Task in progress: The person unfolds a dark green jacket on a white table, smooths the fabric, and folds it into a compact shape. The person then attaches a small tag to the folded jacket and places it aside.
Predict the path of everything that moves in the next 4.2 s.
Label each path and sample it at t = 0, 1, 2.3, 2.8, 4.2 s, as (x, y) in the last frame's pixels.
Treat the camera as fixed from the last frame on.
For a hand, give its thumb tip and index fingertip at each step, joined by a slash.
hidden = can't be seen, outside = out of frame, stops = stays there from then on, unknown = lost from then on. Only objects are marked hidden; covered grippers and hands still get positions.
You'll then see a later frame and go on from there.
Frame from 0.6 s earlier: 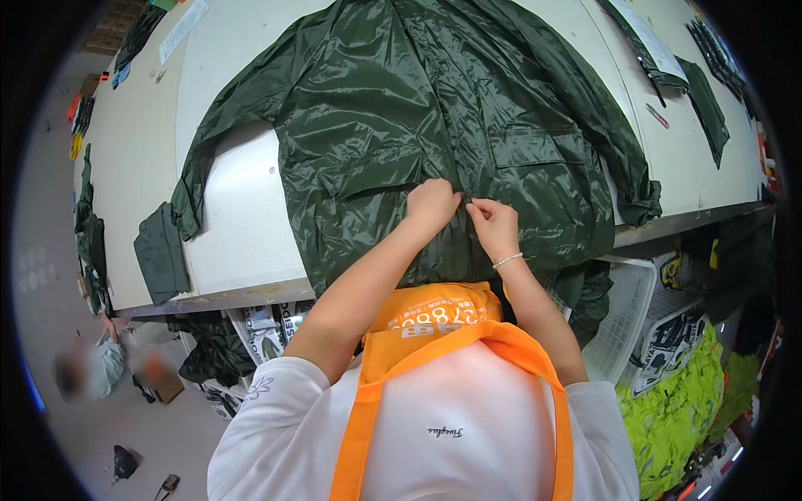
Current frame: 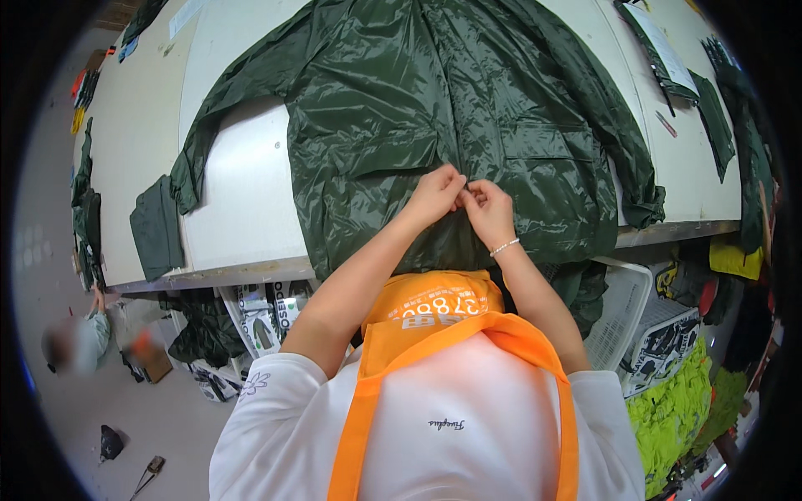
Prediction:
dark green jacket: (451, 106) (460, 113) (466, 129) (466, 112) (439, 101)
left hand: (465, 178)/(458, 187) (458, 218)/(440, 218) (470, 215)/(463, 210) (459, 205)/(458, 199) (350, 160)/(344, 155)
right hand: (462, 194)/(468, 191) (509, 205)/(515, 196) (474, 236)/(477, 229) (470, 231)/(473, 228) (440, 156)/(435, 138)

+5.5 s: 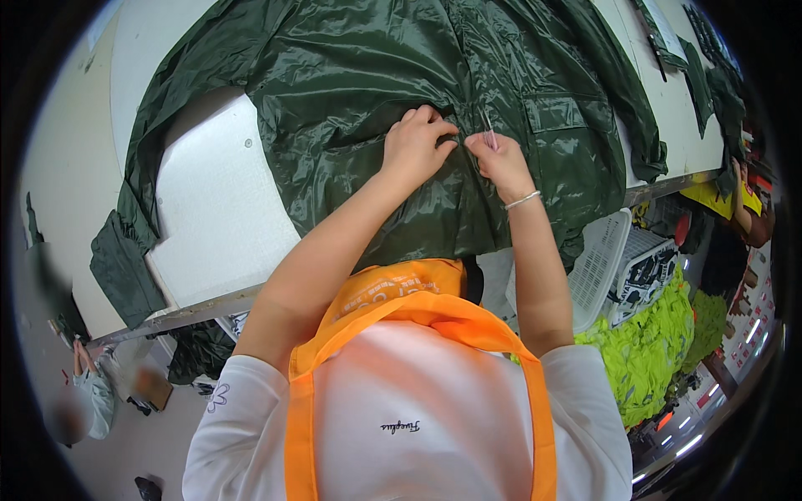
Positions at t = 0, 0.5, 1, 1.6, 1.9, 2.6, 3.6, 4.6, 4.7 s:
dark green jacket: (445, 88) (447, 85) (434, 79) (434, 79) (425, 75) (428, 78) (400, 81) (433, 108) (436, 108)
purple thread snips: (490, 134) (468, 145) (485, 128) (372, 127) (366, 127) (332, 146) hidden (390, 282) (388, 281)
left hand: (451, 144)/(452, 132) (442, 119)/(437, 117) (431, 163)/(423, 163) (338, 156)/(325, 145) (328, 130)/(321, 134) (329, 127)/(324, 136) (160, 221)/(145, 235) (318, 237)/(317, 219) (317, 235)/(315, 216)
right hand: (468, 140)/(465, 147) (465, 150)/(476, 142) (471, 129)/(484, 121) (360, 132)/(361, 130) (360, 138)/(367, 123) (339, 156)/(339, 144) (422, 118)/(429, 112) (387, 288)/(377, 271) (388, 288)/(378, 273)

